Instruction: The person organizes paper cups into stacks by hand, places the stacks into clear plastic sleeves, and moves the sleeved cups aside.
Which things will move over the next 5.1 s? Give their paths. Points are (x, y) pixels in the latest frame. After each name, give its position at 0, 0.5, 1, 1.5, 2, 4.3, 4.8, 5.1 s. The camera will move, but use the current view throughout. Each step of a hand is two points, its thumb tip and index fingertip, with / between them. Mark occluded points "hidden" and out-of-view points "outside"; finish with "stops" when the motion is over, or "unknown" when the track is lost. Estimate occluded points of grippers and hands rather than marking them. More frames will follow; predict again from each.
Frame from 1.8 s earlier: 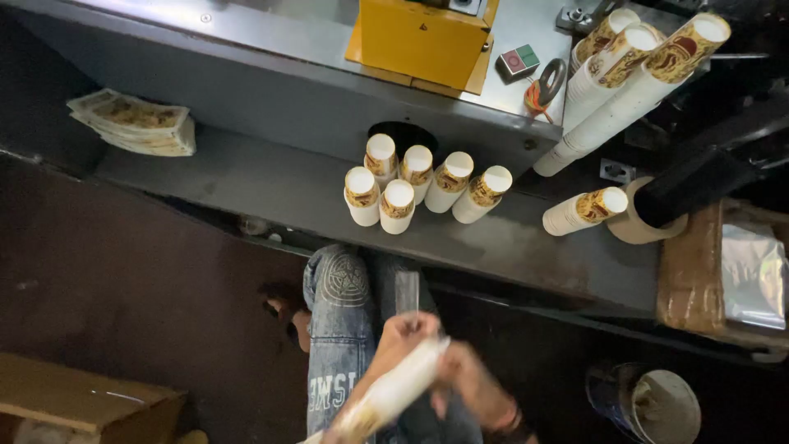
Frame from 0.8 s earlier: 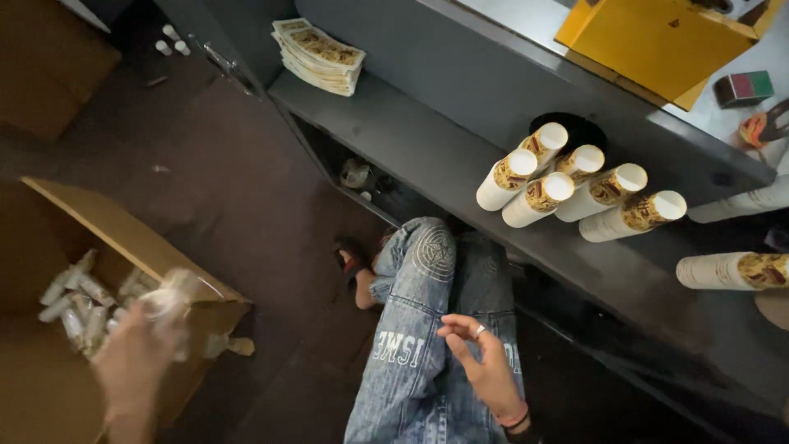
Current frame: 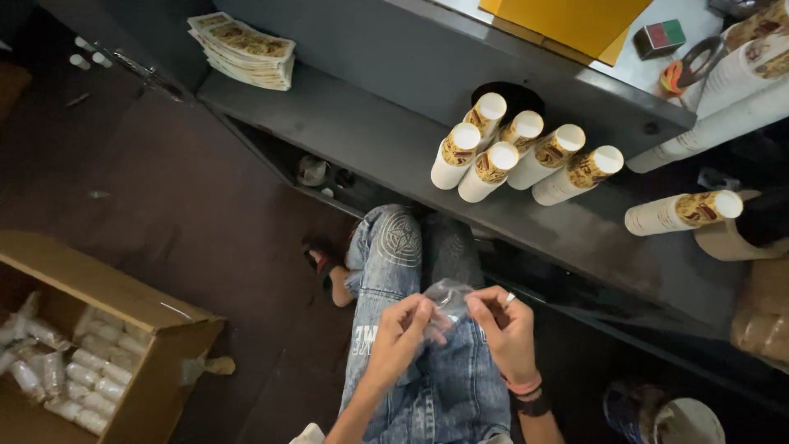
clear plastic sleeve: (449, 302) (438, 338) (412, 319) (454, 325) (494, 344) hidden hidden hidden
left hand: (429, 304)/(440, 315) (434, 315)/(453, 317) (457, 320)/(464, 319) (415, 319)/(417, 320) (474, 341)/(471, 344) unknown
right hand: (473, 302)/(467, 300) (448, 310)/(431, 300) (468, 312)/(448, 300) (488, 306)/(482, 329) (513, 363)/(500, 358) unknown

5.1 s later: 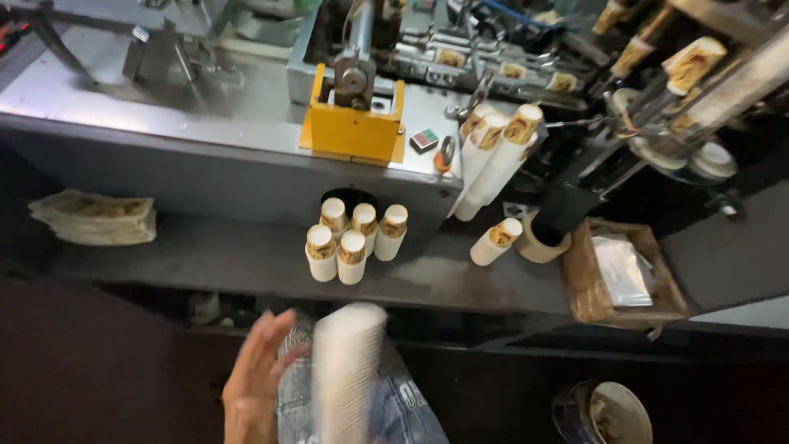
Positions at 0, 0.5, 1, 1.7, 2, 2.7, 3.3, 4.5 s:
long stack of paper cups: (346, 376) (411, 360) (402, 365) (361, 387) (360, 388) (361, 390) (383, 347) (361, 388)
left hand: (240, 382)/(274, 321) (316, 403)/(321, 387) (387, 439)/(384, 374) (354, 397)/(360, 353) (353, 394)/(357, 350) (351, 398)/(357, 351) (343, 379)/(366, 366) (344, 384)/(361, 369)
right hand: outside (464, 321)/(471, 286) (412, 330)/(403, 316) (413, 268)/(433, 246) (404, 259)/(422, 234) (437, 252)/(467, 222) (395, 331)/(415, 290) (379, 333)/(387, 308)

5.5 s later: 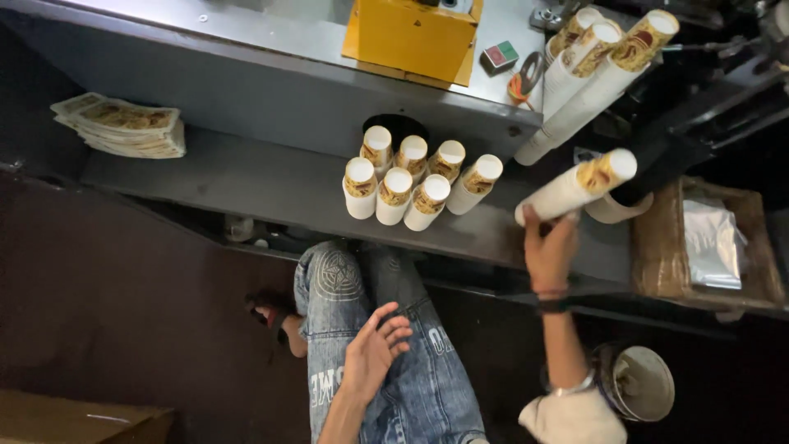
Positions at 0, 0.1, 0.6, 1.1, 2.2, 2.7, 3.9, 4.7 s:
short stack of paper cups: (574, 189) (551, 214) (407, 315) (456, 223) (448, 215) stops
small stack of paper cups: hidden hidden hidden (380, 325) (451, 276) (532, 197) stops
left hand: (372, 317)/(395, 305) (373, 317)/(396, 305) (369, 319)/(394, 312) (362, 317)/(383, 310) (371, 318)/(407, 312) (386, 321)/(403, 311) stops
right hand: (524, 209)/(551, 202) (500, 236)/(525, 231) (393, 336)/(404, 300) (435, 247)/(456, 235) (431, 287)/(444, 265) (461, 223)/(503, 194) (459, 248)/(490, 231) (430, 232)/(458, 215)

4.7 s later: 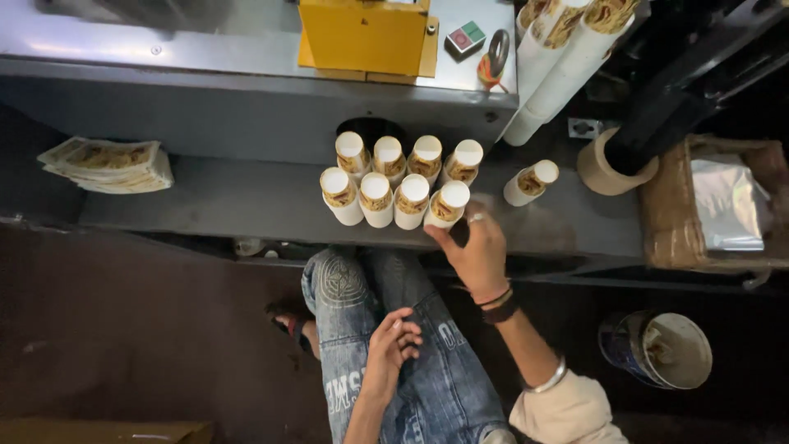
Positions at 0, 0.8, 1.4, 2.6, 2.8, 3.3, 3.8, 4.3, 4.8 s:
small stack of paper cups: (530, 183) (661, 88) hidden hidden hidden hidden hidden hidden hidden
tall stack of paper cups: (567, 72) (567, 72) (640, 67) (564, 143) (594, 139) (552, 208) (537, 202) (587, 184) (560, 194)
right hand: (428, 228)/(455, 208) (594, 111)/(669, 68) (554, 114)/(600, 88) (484, 210)/(507, 163) (501, 205)/(529, 152) (521, 237)/(539, 209) (510, 231)/(531, 202) (536, 219)/(570, 179) (538, 212)/(559, 182)

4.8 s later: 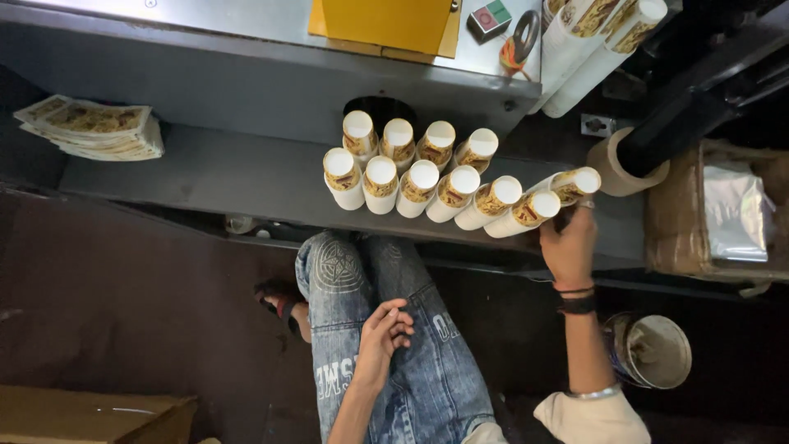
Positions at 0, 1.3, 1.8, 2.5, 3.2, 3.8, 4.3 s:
tall stack of paper cups: (567, 189) (539, 124) stops
bundle of clear plastic sleeves: hidden (726, 199) (774, 211) (341, 363) (348, 351) (358, 349) (378, 376)
left hand: (392, 310)/(404, 304) (394, 303)/(405, 298) (391, 305)/(402, 299) (314, 326)/(316, 306) (331, 327)/(351, 310) (356, 334)/(363, 331) (381, 373)/(391, 362)
right hand: (544, 206)/(569, 176) (751, 219)/(751, 218) outside (373, 369)/(370, 363) (374, 369)/(373, 376) (380, 360)/(377, 302) (395, 328)/(388, 322)

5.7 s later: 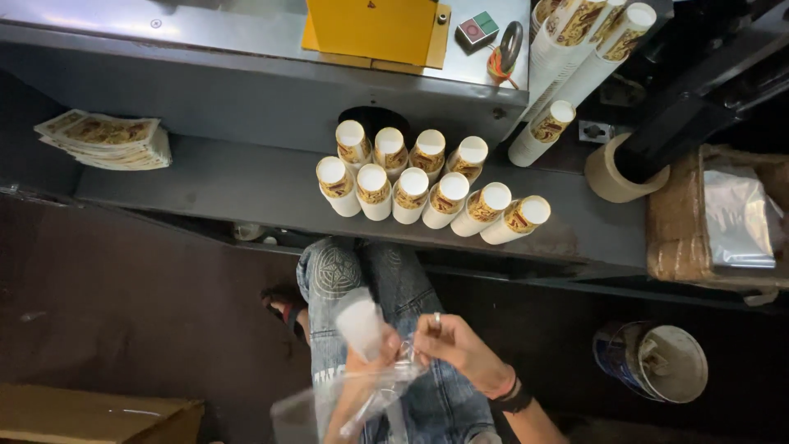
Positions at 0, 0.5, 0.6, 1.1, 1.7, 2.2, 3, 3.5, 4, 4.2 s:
short stack of paper cups: (515, 220) (515, 220) (515, 220) (495, 313) (385, 410) (231, 434) hidden hidden hidden hidden
bundle of clear plastic sleeves: (365, 339) (418, 317) (448, 275) (454, 302) (354, 366) outside (380, 361) (362, 368) (351, 339) (345, 346)
clear plastic sleeve: (351, 401) (449, 380) (476, 332) (497, 318) (385, 401) (231, 434) hidden hidden hidden hidden
clear plastic sleeve: hidden hidden hidden hidden hidden hidden hidden (410, 333) (378, 381) (377, 388)
left hand: (405, 349)/(401, 344) (453, 331)/(452, 333) (497, 287)/(495, 283) (471, 281)/(473, 277) (382, 377)/(384, 364) (273, 441)/(288, 418) (400, 370)/(385, 327) (388, 362)/(376, 344) (375, 362)/(388, 356) (377, 339)/(387, 339)
right hand: (418, 344)/(422, 355) (487, 334)/(485, 336) (529, 254)/(527, 249) (502, 260)/(502, 260) (409, 318)/(392, 333) (393, 334)/(386, 324) (395, 350)/(406, 351) (439, 308)/(433, 321) (382, 338)/(365, 330) (384, 341)/(371, 323)

